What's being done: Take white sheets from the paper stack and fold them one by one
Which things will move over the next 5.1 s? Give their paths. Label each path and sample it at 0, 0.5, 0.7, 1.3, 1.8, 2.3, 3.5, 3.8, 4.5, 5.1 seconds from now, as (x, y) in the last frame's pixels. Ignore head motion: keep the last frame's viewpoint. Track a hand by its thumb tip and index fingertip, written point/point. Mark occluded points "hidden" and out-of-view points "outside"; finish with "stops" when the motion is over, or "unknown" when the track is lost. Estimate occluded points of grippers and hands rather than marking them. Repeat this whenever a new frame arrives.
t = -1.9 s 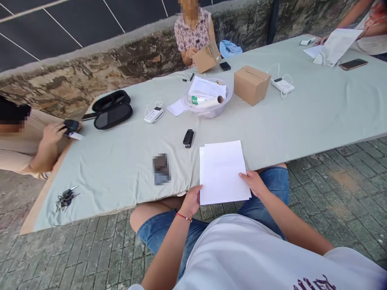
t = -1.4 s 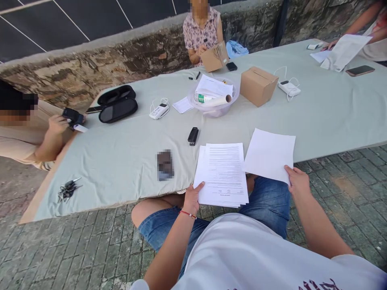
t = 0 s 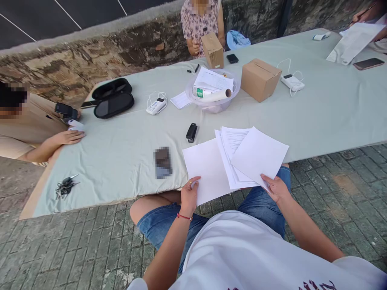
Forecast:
stack of white paper sheets: (231, 164) (224, 170) (225, 169) (225, 164) (223, 167) (223, 167) (222, 167) (219, 169) (219, 168) (214, 169)
left hand: (199, 182)/(197, 177) (207, 182)/(201, 186) (202, 181)/(200, 186) (203, 183)/(203, 181) (206, 183)/(202, 187) (203, 184)/(198, 183) (205, 183)/(202, 187) (206, 183)/(202, 187) (203, 182)/(192, 178) (205, 181)/(196, 176)
right hand: (260, 175)/(261, 172) (246, 178)/(245, 175) (249, 177)/(248, 175) (257, 173)/(257, 170) (250, 175)/(250, 172) (250, 175)/(250, 172) (252, 171)/(252, 168) (245, 175)/(244, 172) (250, 164)/(249, 159) (236, 167)/(238, 157)

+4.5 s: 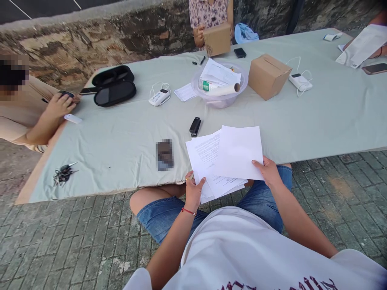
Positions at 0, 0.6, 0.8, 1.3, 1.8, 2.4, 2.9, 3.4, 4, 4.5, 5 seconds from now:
stack of white paper sheets: (221, 164) (217, 165) (215, 167) (219, 180) (219, 178) (216, 140) (217, 142) (218, 145) (216, 166) (218, 175) (219, 176)
left hand: (205, 177)/(193, 172) (207, 176)/(198, 171) (208, 176)/(205, 172) (211, 193)/(211, 188) (210, 178)/(209, 175) (203, 147)/(200, 136) (206, 145)/(203, 133) (206, 146)/(205, 141) (202, 167)/(204, 163) (209, 180)/(212, 176) (211, 183)/(211, 179)
right hand: (253, 161)/(252, 157) (238, 164)/(240, 154) (239, 167)/(239, 161) (248, 169)/(247, 173) (231, 176)/(229, 173) (236, 143)/(231, 131) (232, 139)/(227, 131) (230, 144)/(225, 139) (234, 165)/(231, 166) (240, 177)/(240, 181) (246, 178)/(243, 181)

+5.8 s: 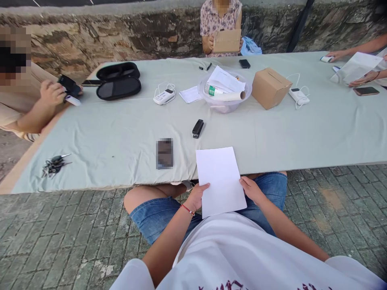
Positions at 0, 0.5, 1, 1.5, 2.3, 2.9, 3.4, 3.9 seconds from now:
stack of white paper sheets: (220, 180) (226, 174) (223, 134) (223, 131) (227, 152) (223, 160) (221, 161) (219, 164)
left hand: (212, 184)/(212, 182) (215, 181)/(216, 177) (213, 147)/(211, 135) (211, 141)/(209, 131) (207, 143)/(210, 141) (202, 139)/(203, 139) (201, 139)/(203, 141) (203, 139)/(205, 142)
right hand: (239, 179)/(237, 183) (244, 160)/(241, 155) (237, 140)/(233, 128) (236, 139)/(232, 127) (238, 147)/(234, 140) (234, 140)/(233, 138) (230, 131)/(230, 131) (217, 134)/(215, 135)

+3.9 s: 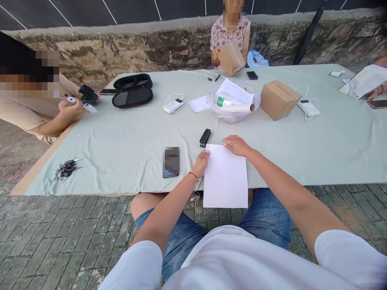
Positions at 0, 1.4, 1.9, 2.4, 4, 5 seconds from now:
stack of white paper sheets: (226, 176) (217, 174) (215, 173) (215, 175) (217, 182) (234, 183)
left hand: (211, 149)/(212, 152) (204, 149)/(203, 150) (205, 145)/(204, 146) (207, 147)/(204, 148) (206, 160)/(204, 164) (206, 171)/(213, 177)
right hand: (225, 144)/(222, 145) (216, 147)/(216, 148) (216, 145)/(217, 146) (199, 130)/(206, 127) (237, 149)/(235, 155) (253, 190)/(250, 192)

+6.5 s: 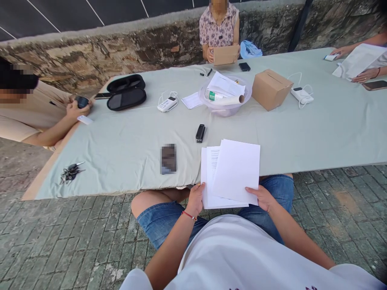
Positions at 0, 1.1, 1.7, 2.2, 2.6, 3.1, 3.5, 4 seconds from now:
left hand: (207, 183)/(207, 183) (204, 178)/(200, 185) (205, 181)/(201, 175) (207, 185)/(208, 184) (208, 183)/(207, 185) (206, 181)/(204, 183) (205, 180)/(209, 181) (208, 181)/(203, 186)
right hand: (247, 188)/(244, 184) (254, 178)/(254, 176) (245, 179)/(245, 177) (256, 176)/(257, 173) (241, 182)/(239, 180) (263, 174)/(263, 171) (244, 178)/(242, 177) (270, 169)/(270, 166)

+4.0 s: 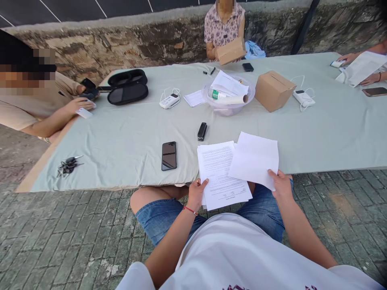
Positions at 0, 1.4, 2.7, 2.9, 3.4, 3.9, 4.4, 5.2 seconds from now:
stack of white paper sheets: (225, 174) (223, 184) (229, 143) (225, 143) (229, 141) (227, 141) (226, 137) (223, 132)
left hand: (208, 180)/(203, 184) (209, 190)/(209, 185) (213, 144)/(214, 138) (212, 147)/(211, 133) (212, 150)/(212, 140) (216, 151)/(215, 139) (214, 151)/(212, 140) (212, 145)/(213, 142)
right hand: (270, 169)/(270, 167) (245, 182)/(242, 185) (242, 139)/(237, 134) (242, 142)/(237, 131) (242, 147)/(237, 136) (236, 147)/(231, 135) (236, 145)/(233, 135) (238, 143)/(234, 140)

